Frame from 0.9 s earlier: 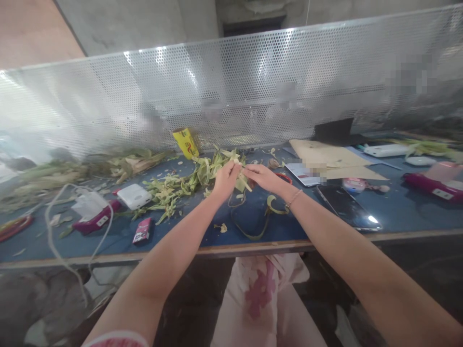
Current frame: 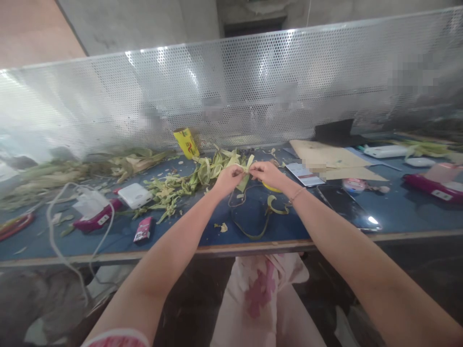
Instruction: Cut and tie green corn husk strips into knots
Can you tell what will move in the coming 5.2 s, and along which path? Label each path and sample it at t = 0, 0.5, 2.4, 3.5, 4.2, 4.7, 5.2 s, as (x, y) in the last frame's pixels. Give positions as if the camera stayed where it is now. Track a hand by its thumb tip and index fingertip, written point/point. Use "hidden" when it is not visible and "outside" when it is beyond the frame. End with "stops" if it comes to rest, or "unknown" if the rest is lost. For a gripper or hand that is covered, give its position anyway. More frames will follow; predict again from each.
right hand: (251, 172)/(250, 177) (251, 169)/(254, 167) (253, 176)/(237, 171) (254, 173)/(239, 161) (255, 167)/(245, 150) stops

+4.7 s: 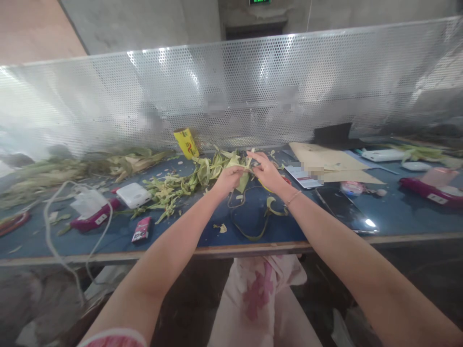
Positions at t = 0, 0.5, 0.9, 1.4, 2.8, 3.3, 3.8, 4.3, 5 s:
left hand: (246, 172)/(248, 173) (246, 167)/(247, 173) (237, 163)/(236, 168) (229, 163)/(230, 165) (237, 169)/(239, 168) (247, 169)/(240, 175) (248, 170)/(247, 171) (243, 166)/(244, 172) (236, 160)/(237, 169)
right hand: (255, 169)/(244, 153) (254, 170)/(245, 152) (249, 172)/(237, 156) (245, 173)/(235, 156) (254, 164)/(252, 161) (252, 170)/(249, 163) (249, 171)/(245, 161) (245, 168)/(241, 161) (241, 174)/(236, 160)

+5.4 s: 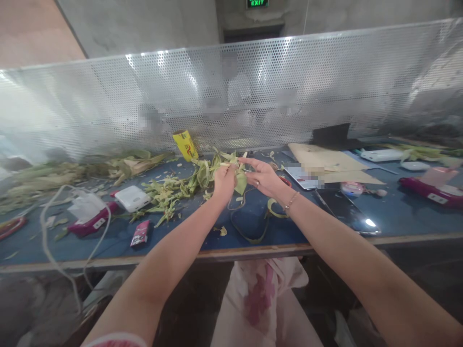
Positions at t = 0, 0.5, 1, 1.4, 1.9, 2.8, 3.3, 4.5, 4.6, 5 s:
left hand: (236, 161)/(236, 172) (242, 166)/(239, 177) (244, 167)/(241, 175) (245, 169)/(240, 177) unknown
right hand: (245, 176)/(238, 160) (249, 176)/(242, 161) (252, 175)/(244, 162) (251, 178)/(242, 163) (253, 177)/(245, 163) (251, 180)/(242, 167) (245, 175)/(244, 157) (241, 176)/(239, 178) (242, 174)/(239, 176) (246, 169)/(245, 170)

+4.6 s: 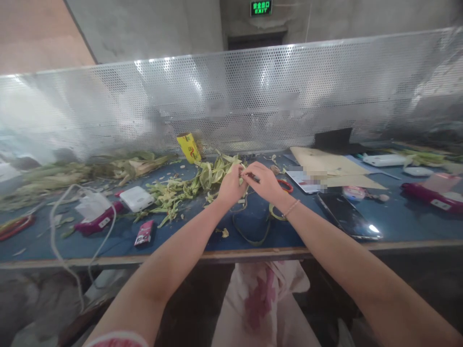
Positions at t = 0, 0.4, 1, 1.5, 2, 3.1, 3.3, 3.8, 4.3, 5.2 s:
left hand: (246, 179)/(245, 171) (249, 176)/(250, 175) (245, 169)/(244, 174) (250, 177)/(249, 176) (249, 183)/(254, 182) (252, 177)/(252, 182) (253, 174)/(252, 180) (244, 168)/(242, 175) (245, 168)/(243, 175) (252, 177)/(249, 180)
right hand: (245, 177)/(242, 178) (249, 172)/(248, 172) (253, 169)/(252, 172) (248, 173)/(248, 173) (248, 178)/(248, 180) (252, 169)/(251, 165) (253, 168)/(253, 169) (253, 176)/(242, 174) (247, 181)/(240, 177) (246, 173)/(253, 170)

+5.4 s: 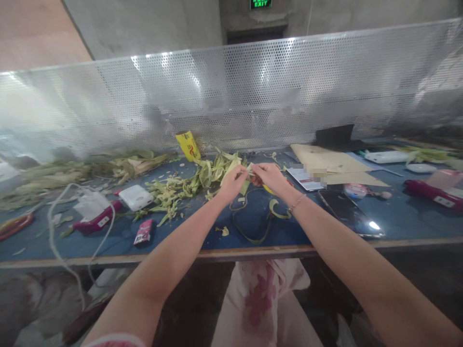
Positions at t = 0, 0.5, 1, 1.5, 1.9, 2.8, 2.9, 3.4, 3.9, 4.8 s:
left hand: (248, 172)/(247, 178) (245, 171)/(244, 177) (249, 176)/(247, 176) (248, 167)/(248, 176) (246, 168)/(245, 179) (247, 169)/(242, 175) (246, 171)/(242, 176) (244, 171)/(243, 175) (244, 182)/(243, 172) (243, 180)/(242, 168)
right hand: (248, 166)/(252, 176) (251, 168)/(252, 167) (252, 170)/(246, 169) (248, 171)/(244, 175) (253, 164)/(251, 166) (246, 171)/(243, 174) (246, 172)/(242, 176) (245, 177)/(248, 179) (244, 175)/(247, 177) (245, 174)/(242, 172)

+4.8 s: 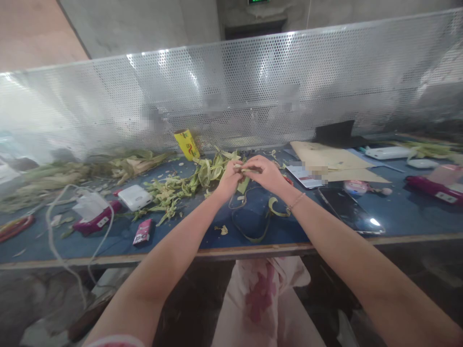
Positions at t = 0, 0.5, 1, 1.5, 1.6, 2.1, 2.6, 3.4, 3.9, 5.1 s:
green corn husk strips: (242, 174) (242, 175) (244, 174) (243, 173) (244, 173) (245, 172) (246, 172) (248, 168) (251, 169) (243, 174)
left hand: (241, 178)/(241, 166) (242, 176)/(241, 170) (245, 167)/(243, 167) (240, 173)/(239, 166) (240, 174)/(239, 167) (242, 174)/(241, 168) (246, 174)/(245, 165) (249, 171)/(246, 162) (252, 173)/(247, 164) (233, 163)/(234, 169)
right hand: (243, 172)/(240, 170) (247, 173)/(244, 168) (247, 172)/(248, 163) (249, 167)/(248, 167) (248, 171)/(244, 168) (246, 167)/(247, 169) (252, 164)/(253, 166) (255, 161)/(256, 164) (259, 158)/(260, 160) (250, 164)/(250, 167)

